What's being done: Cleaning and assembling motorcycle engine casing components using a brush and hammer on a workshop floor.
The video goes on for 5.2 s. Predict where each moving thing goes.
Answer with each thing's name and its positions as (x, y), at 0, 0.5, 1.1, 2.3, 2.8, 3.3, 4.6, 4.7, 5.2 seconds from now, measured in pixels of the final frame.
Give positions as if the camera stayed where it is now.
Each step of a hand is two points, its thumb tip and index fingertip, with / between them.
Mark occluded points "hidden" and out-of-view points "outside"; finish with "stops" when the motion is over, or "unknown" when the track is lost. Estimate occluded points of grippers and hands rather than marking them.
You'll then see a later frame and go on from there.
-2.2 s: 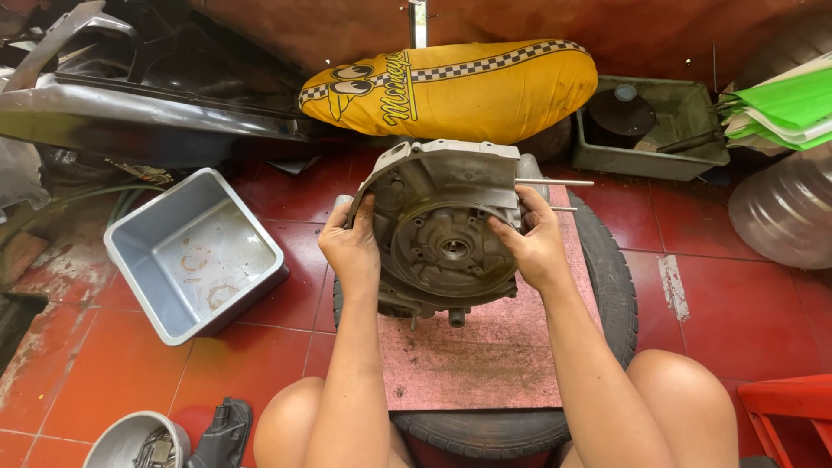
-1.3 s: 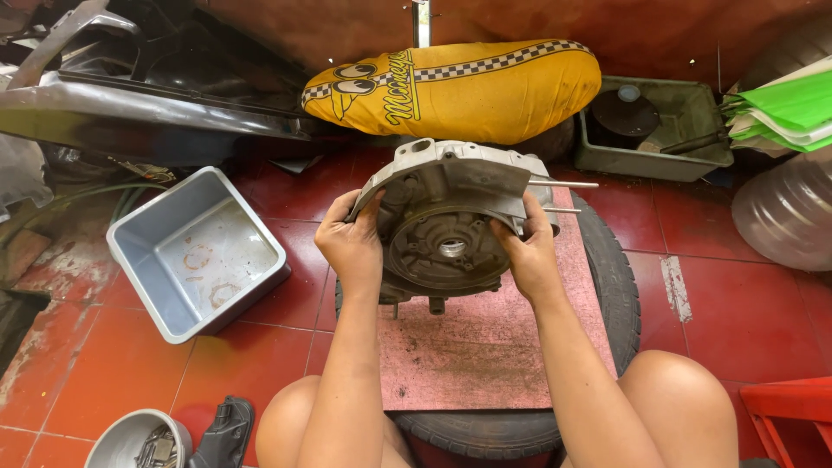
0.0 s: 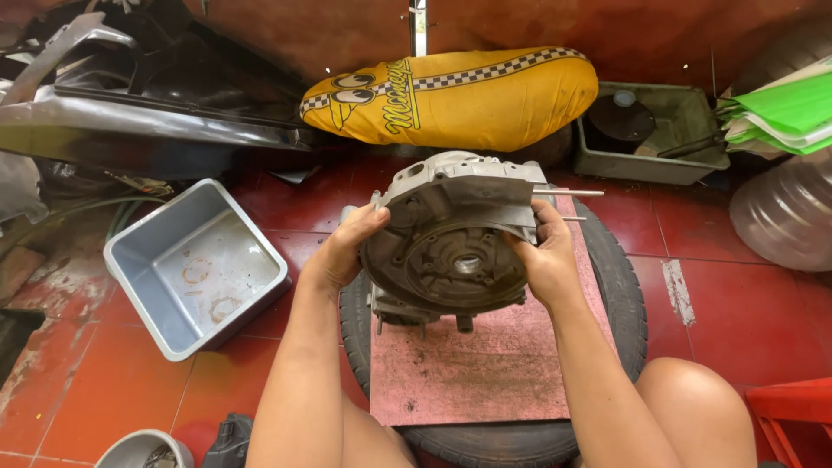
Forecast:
left hand: (382, 211)/(400, 204) (392, 197)/(409, 193) (390, 190)/(403, 198) (391, 192)/(400, 199) (371, 180)/(388, 191) (405, 282)/(377, 220) (397, 299)/(364, 225) (389, 305)/(355, 235) (324, 250)/(349, 242)
right hand: (502, 230)/(514, 203) (499, 226)/(513, 201) (486, 238)/(511, 200) (485, 237)/(510, 207) (483, 254)/(542, 193) (493, 263)/(529, 230) (491, 276)/(545, 231) (487, 269)/(541, 226) (538, 286)/(529, 222)

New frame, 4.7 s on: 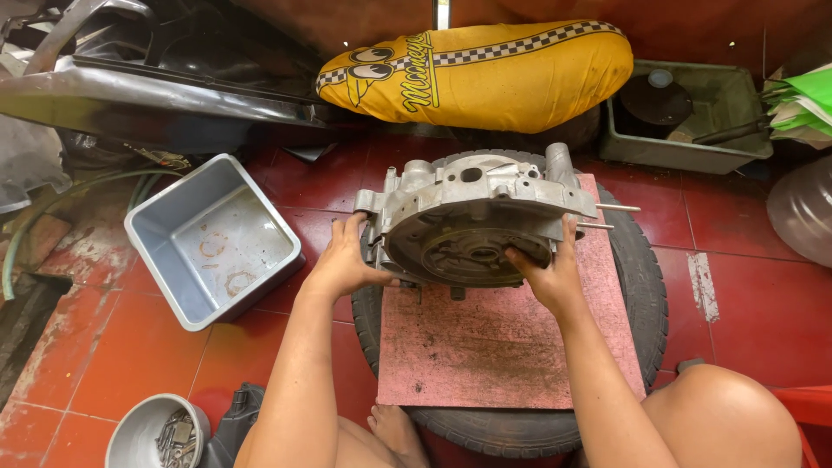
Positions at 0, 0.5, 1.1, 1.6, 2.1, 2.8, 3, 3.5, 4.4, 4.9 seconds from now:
gray metal engine casing: (471, 221) (467, 232) (472, 236) (484, 250) (467, 205) (474, 274) (482, 278) (480, 277) (478, 254) (478, 254)
left hand: (396, 288)/(363, 216) (333, 231)/(358, 224) (353, 237)/(356, 229) (381, 308)/(416, 308) (430, 277)/(391, 251) (465, 356)/(450, 325) (495, 365)/(484, 339) (504, 380)/(495, 342) outside/(785, 460) outside
right hand: (497, 253)/(555, 209) (550, 271)/(543, 205) (566, 242)/(540, 192) (572, 182)/(564, 188) (530, 120)/(541, 146) (590, 266)/(579, 218) (626, 294)/(600, 229) (663, 325)/(629, 261) outside outside

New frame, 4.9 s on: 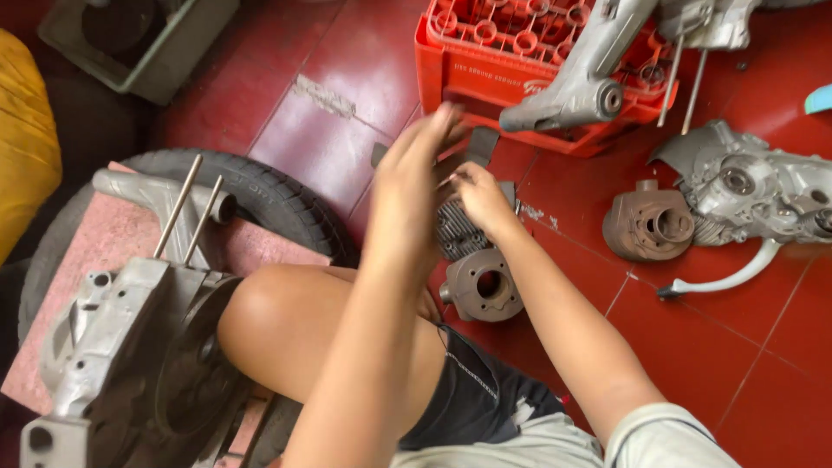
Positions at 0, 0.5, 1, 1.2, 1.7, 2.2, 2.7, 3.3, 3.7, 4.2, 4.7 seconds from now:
gray metal engine casing: (143, 348) (143, 348) (143, 348) (143, 348) (143, 348) (180, 317) (199, 329) (170, 360) (41, 375) outside outside
wooden-handled hammer: (408, 206) (401, 203) (435, 198) (455, 207) (245, 135) (248, 185) (204, 241) (122, 234) outside outside outside
left hand: (444, 110)/(455, 110) (431, 129)/(440, 145) (494, 108)/(484, 119) (540, 102)/(518, 89) outside outside outside outside outside outside outside
right hand: (452, 178)/(450, 174) (452, 191)/(446, 183) (500, 186)/(480, 170) (525, 169)/(504, 167) (201, 235)/(214, 240) (150, 245)/(176, 272) (151, 313)/(149, 301) (75, 338)/(70, 320) outside outside outside

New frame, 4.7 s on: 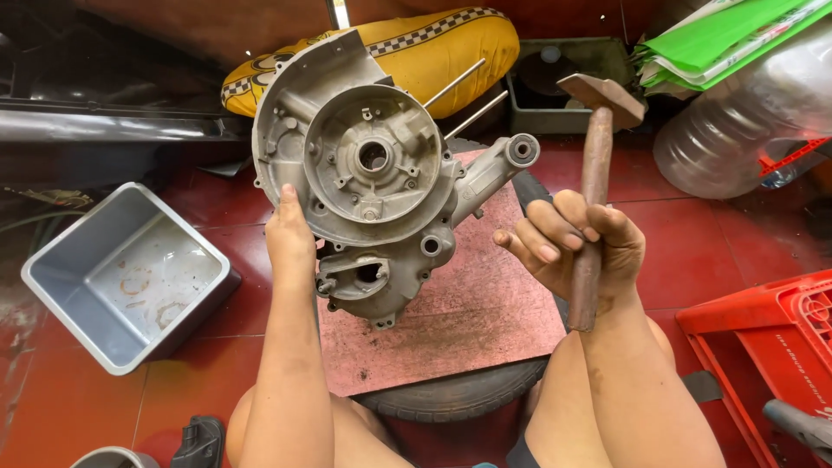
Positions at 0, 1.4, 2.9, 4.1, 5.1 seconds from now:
gray metal engine casing: (367, 179) (350, 174) (350, 174) (364, 184) (368, 182)
wooden-handled hammer: (594, 189) (438, 196) (440, 199) (452, 197) (460, 203)
left hand: (289, 186)/(305, 200) (410, 227)/(413, 222) (398, 225)/(401, 222) (352, 217)/(335, 181) (354, 208)/(314, 183)
right hand: (608, 208)/(600, 233) (433, 208)/(442, 227) (440, 216)/(445, 236) (456, 197)/(467, 219) (405, 254)/(419, 264)

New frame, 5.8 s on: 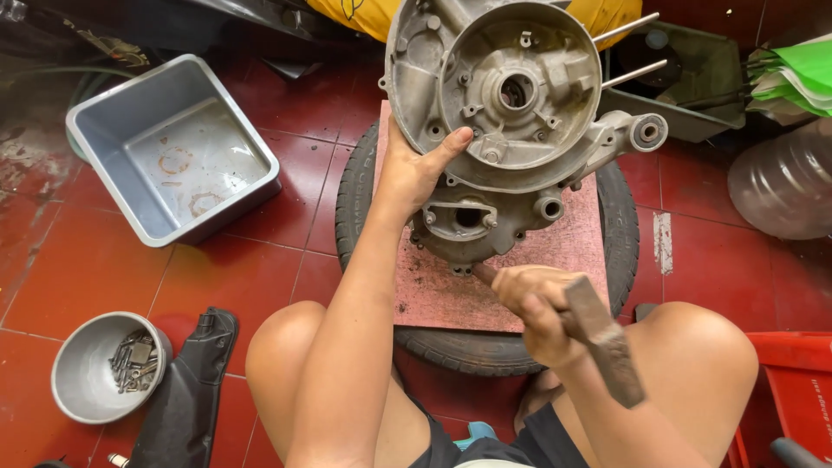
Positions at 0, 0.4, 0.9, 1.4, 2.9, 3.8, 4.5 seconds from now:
gray metal engine casing: (494, 124) (487, 120) (485, 118) (485, 120) (482, 108) (491, 109) (502, 120)
wooden-handled hammer: (566, 316) (571, 325) (600, 334) (524, 274) (607, 167) (604, 211) (645, 12)
left hand: (467, 137)/(415, 98) (462, 129)/(418, 95) (458, 129)/(425, 97) (464, 121)/(430, 107) (454, 113)/(407, 85) (466, 114)/(403, 92) (471, 148)/(446, 112)
right hand: (527, 304)/(532, 329) (514, 308)/(537, 338) (532, 301)/(522, 318) (480, 254)/(495, 290) (579, 139)/(577, 161) (568, 180)/(581, 225) outside

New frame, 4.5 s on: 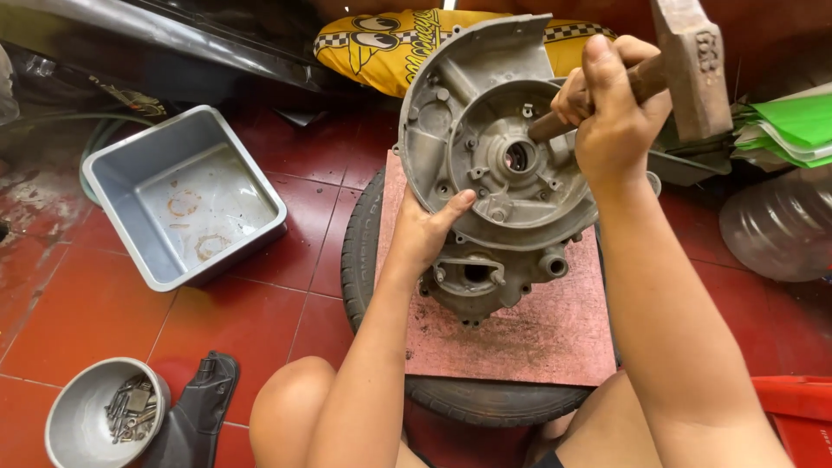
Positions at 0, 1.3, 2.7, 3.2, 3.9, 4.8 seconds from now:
wooden-handled hammer: (621, 88) (617, 186) (576, 305) (552, 339) (581, 379) (684, 364)
left hand: (469, 201)/(446, 165) (459, 189)/(449, 172) (454, 162)/(442, 161) (450, 158)/(441, 159) (448, 157)/(441, 154) (439, 162)/(436, 148)
right hand: (604, 52)/(611, 58) (585, 146)/(584, 184) (536, 284)/(540, 323) (517, 323)/(521, 350) (522, 338)/(531, 376) (658, 335)/(644, 357)

